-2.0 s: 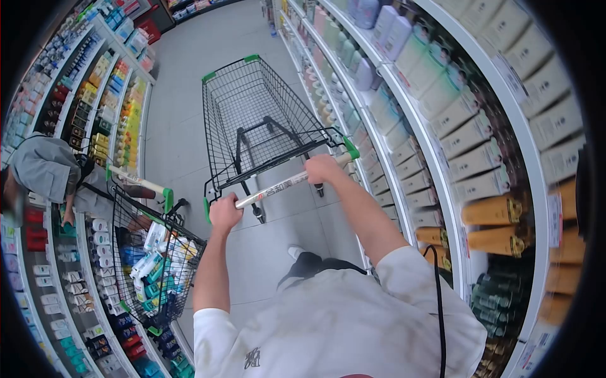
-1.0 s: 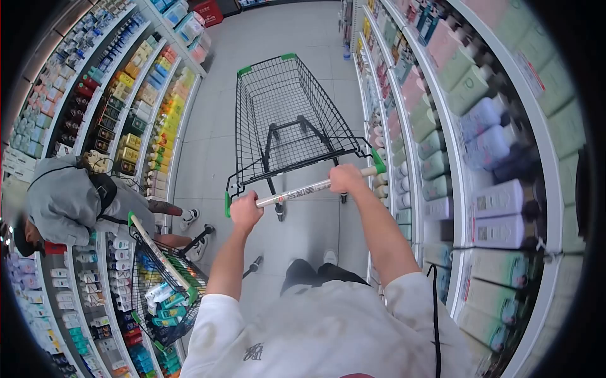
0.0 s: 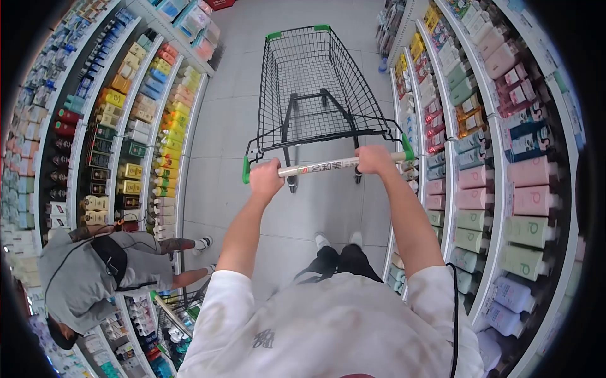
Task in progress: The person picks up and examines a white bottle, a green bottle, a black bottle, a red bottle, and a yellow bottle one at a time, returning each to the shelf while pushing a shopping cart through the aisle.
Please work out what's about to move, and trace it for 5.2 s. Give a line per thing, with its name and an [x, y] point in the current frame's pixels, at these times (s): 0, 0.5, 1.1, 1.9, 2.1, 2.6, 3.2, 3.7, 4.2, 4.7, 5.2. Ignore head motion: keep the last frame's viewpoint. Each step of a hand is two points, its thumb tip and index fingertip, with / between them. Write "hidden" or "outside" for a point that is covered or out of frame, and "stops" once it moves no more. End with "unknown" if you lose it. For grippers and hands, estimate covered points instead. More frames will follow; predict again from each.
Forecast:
black wire shopping cart with green corners: [311, 93] [318, 39] [321, 9] outside outside outside outside outside outside outside outside
left hand: [279, 171]/[276, 169] [281, 105]/[279, 102] [284, 57]/[283, 54] [271, 16]/[271, 14] [275, 13]/[275, 10] [291, 7]/[291, 5] [300, 2]/outside outside [272, 3]/outside [247, 4]/[247, 1] [245, 18]/[242, 22]
right hand: [364, 165]/[361, 160] [360, 90]/[357, 89] [351, 49]/[349, 50] [327, 16]/[326, 18] [330, 14]/[329, 15] [344, 7]/[344, 8] [351, 0]/[351, 0] outside [320, 0]/[322, 2] [283, 7]/[285, 8] [272, 15]/[279, 18]

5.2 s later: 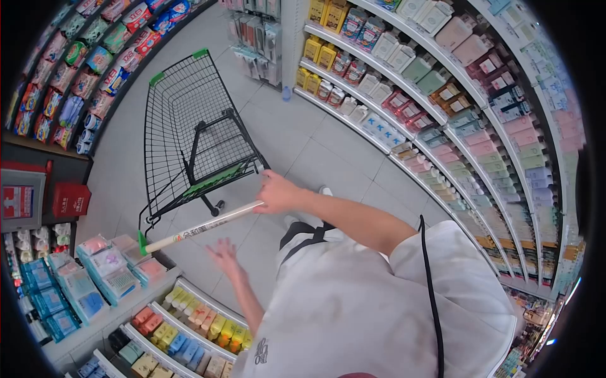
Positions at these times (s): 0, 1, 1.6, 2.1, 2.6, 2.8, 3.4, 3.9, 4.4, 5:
black wire shopping cart with green corners: [194, 137] [220, 132] [225, 138] [236, 137] [240, 136] [243, 130] [245, 110] [250, 97] [260, 86] [250, 80]
left hand: [220, 245]/[208, 246] [182, 243]/[174, 238] [140, 215]/[127, 216] [174, 223]/[168, 217] [267, 176]/[261, 178] [267, 177]/[262, 173] [260, 157]/[248, 160] [260, 155]/[270, 157] [259, 144]/[270, 150] [254, 139]/[262, 148]
right hand: [259, 211]/[265, 201] [251, 234]/[241, 227] [305, 193]/[305, 187] [331, 159]/[332, 145] [324, 198]/[322, 174] [324, 201]/[319, 178] [373, 225]/[379, 219] [388, 214]/[387, 212] [419, 197]/[416, 197] [415, 201]/[411, 204]

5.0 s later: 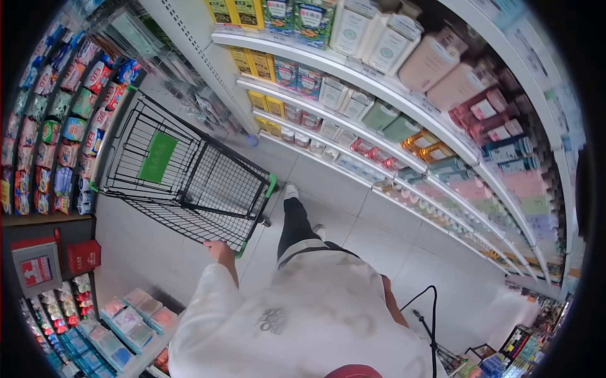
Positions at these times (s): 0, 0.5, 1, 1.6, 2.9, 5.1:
black wire shopping cart with green corners: [189, 175] [177, 167] [171, 157] [173, 157] [178, 158] hidden
left hand: [205, 242]/[217, 241] [197, 235]/[207, 238] [193, 226]/[203, 232] [196, 228]/[206, 234] [207, 230]/[218, 233] unknown
right hand: [378, 275]/[375, 276] [364, 195]/[365, 195] [368, 195]/[363, 205] [350, 141]/[345, 139] [306, 70]/[303, 33] [307, 66]/[310, 36]

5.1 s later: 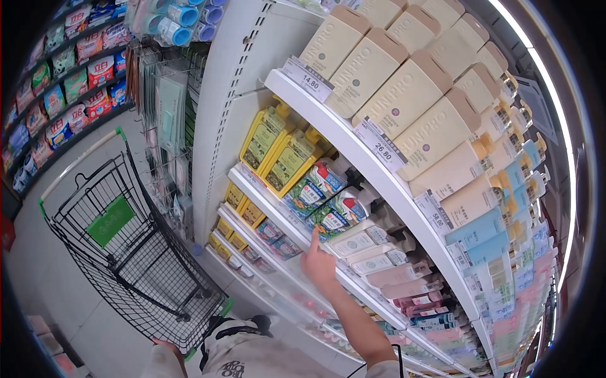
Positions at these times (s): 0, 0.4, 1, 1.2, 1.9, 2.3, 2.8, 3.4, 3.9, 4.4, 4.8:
black wire shopping cart with green corners: hidden [136, 249] [139, 253] [139, 252] [142, 265] stops
right hand: [306, 256]/[320, 230] [303, 256]/[319, 229] [302, 261]/[318, 233] [303, 266]/[316, 240] outside outside outside outside outside outside outside

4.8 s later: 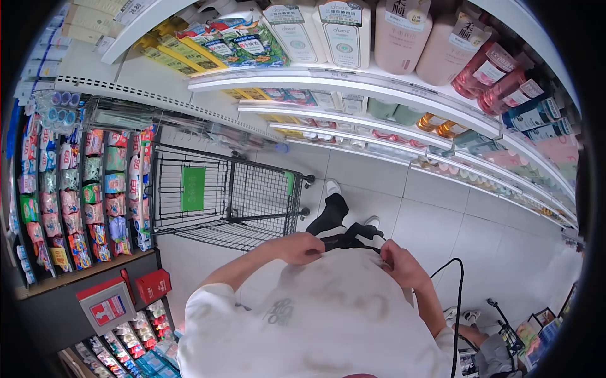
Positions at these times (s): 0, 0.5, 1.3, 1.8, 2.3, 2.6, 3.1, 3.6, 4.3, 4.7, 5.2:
yellow pump bottle of wormwood shampoo: [172, 60] [172, 60] [172, 60] [172, 60] [172, 60] [172, 60] [172, 60] [172, 60] [195, 53] [188, 66] [168, 86]
left hand: [318, 257]/[316, 256] [327, 278]/[324, 277] [355, 276]/[355, 278] [352, 271]/[354, 266] [334, 236]/[331, 233] [311, 211]/[312, 215] [282, 191]/[284, 190] [180, 79]/[181, 78] [153, 38]/[152, 39] [142, 64]/[143, 70] [116, 96]/[117, 101]
right hand: [384, 268]/[387, 256] [394, 285]/[400, 275] [414, 287]/[412, 278] [406, 249]/[406, 248] [384, 236]/[383, 233] [391, 226]/[390, 226] [404, 217]/[405, 216] [419, 204]/[419, 205] [403, 246]/[403, 244] [404, 249]/[403, 248] [384, 207]/[383, 212]

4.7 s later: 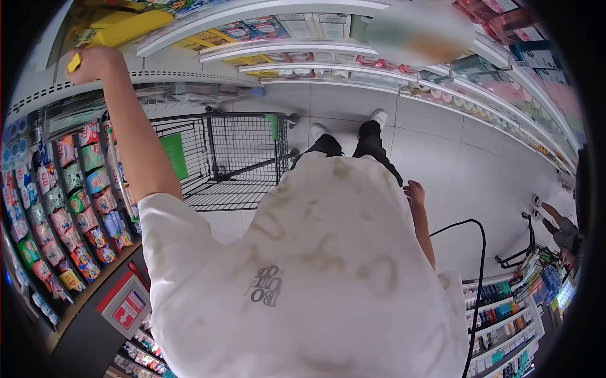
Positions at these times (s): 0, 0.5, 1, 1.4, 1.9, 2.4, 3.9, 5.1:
yellow pump bottle of wormwood shampoo: [128, 30] [105, 58] [178, 151] [207, 158] [253, 114] [263, 128] [364, 122] [381, 124]
left hand: [75, 51]/[77, 56] [48, 98]/[52, 103] [122, 173]/[129, 174] [166, 164]/[170, 174] [212, 139]/[169, 111] [242, 169]/[217, 125] [301, 137]/[305, 126] [410, 190]/[353, 136]
right hand: [409, 182]/[407, 181] [389, 139]/[388, 146] [340, 140]/[345, 144] [269, 149]/[252, 116] [253, 132]/[256, 100] [242, 121]/[248, 109] [381, 99]/[348, 98] [403, 101]/[370, 105]

